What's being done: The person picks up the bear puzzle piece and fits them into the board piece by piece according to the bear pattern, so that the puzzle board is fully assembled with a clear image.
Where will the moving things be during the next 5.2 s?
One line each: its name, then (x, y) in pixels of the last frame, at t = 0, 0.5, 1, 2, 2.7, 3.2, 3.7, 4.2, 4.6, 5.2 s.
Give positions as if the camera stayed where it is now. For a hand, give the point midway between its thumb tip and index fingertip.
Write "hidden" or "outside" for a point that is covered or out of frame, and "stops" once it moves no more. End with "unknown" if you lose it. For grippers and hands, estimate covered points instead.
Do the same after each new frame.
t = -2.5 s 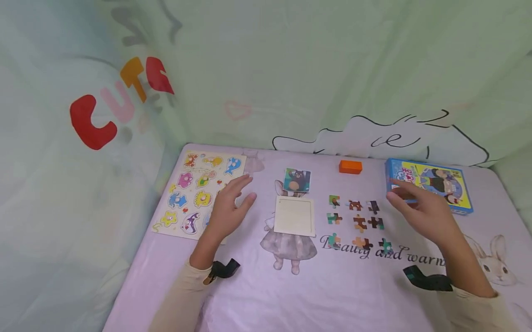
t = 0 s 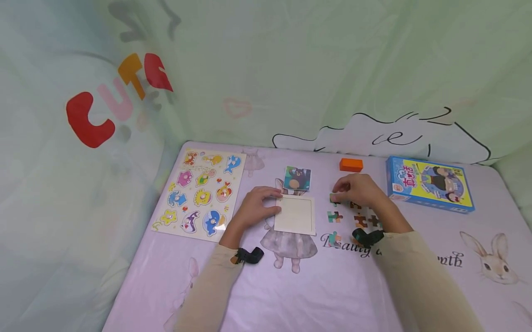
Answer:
green corner puzzle piece: (334, 198) (334, 199) (334, 198) (332, 198) (327, 198) (318, 199) (307, 199) (299, 198) (290, 200) (285, 204)
right hand: (343, 196) (343, 197) (344, 198) (343, 197) (338, 197) (327, 196) (320, 197) (314, 195) (305, 197) (301, 200)

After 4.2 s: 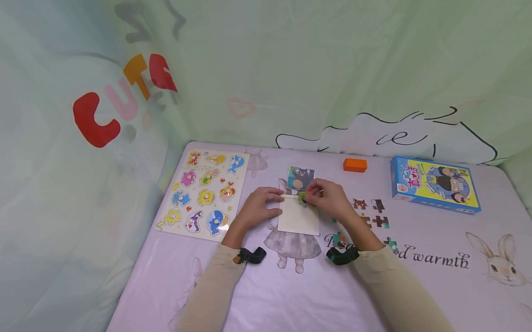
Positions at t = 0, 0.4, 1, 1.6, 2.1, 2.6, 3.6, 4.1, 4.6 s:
green corner puzzle piece: (303, 198) (294, 200) (289, 204) stops
right hand: (318, 195) (308, 197) (304, 200) (303, 200) (305, 203) stops

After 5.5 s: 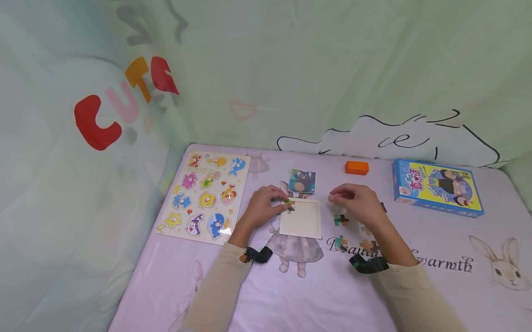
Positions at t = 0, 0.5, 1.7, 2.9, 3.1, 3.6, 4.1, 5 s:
brown bear puzzle piece: (362, 207) (362, 207) (361, 207) (347, 205) (342, 204) (328, 204) (311, 205) (300, 207)
right hand: (342, 197) (366, 197) (374, 206) (364, 205) (358, 203) (344, 201) (328, 202) (318, 203)

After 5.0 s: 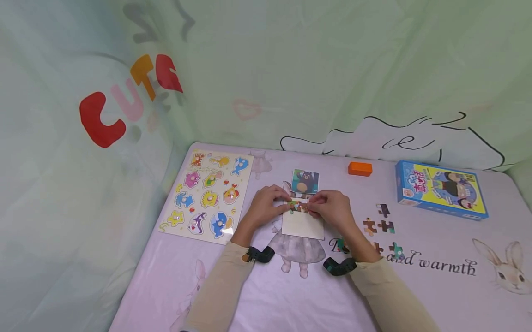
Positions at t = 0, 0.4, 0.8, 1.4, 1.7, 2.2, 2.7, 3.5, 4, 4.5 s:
right hand: (321, 203) (324, 206) (325, 206) (322, 207) (321, 208) (322, 208) (345, 202) (393, 205) stops

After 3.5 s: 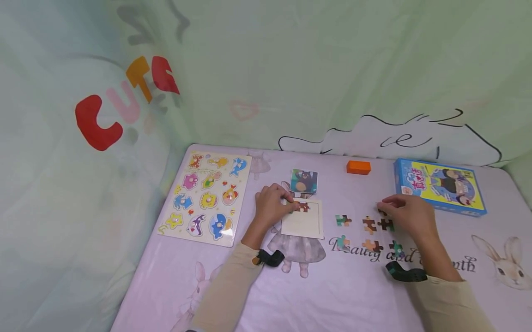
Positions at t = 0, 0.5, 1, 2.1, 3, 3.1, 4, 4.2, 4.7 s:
dark purple corner puzzle piece: (382, 209) (382, 206) (381, 206) (353, 207) (314, 208) stops
right hand: (392, 204) (394, 207) (393, 207) (365, 203) (329, 204) stops

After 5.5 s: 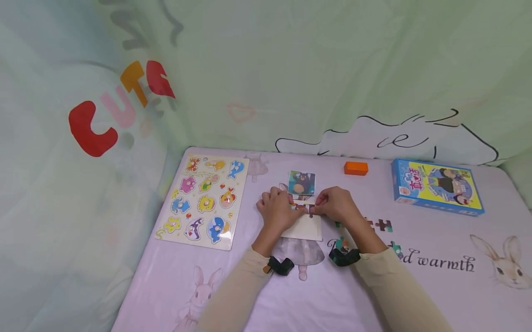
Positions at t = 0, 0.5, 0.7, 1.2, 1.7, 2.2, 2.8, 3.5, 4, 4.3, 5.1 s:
teal and brown edge puzzle piece: (340, 222) (340, 222) (340, 222) (340, 222) (340, 222) (340, 222) (340, 222) (340, 222) (338, 219) (331, 219) (302, 220)
left hand: (311, 207) (303, 204) stops
right hand: (326, 208) (326, 208) (326, 208) (326, 209) (334, 205) (349, 214) (353, 221) (355, 222) (354, 220) (346, 217) (319, 217)

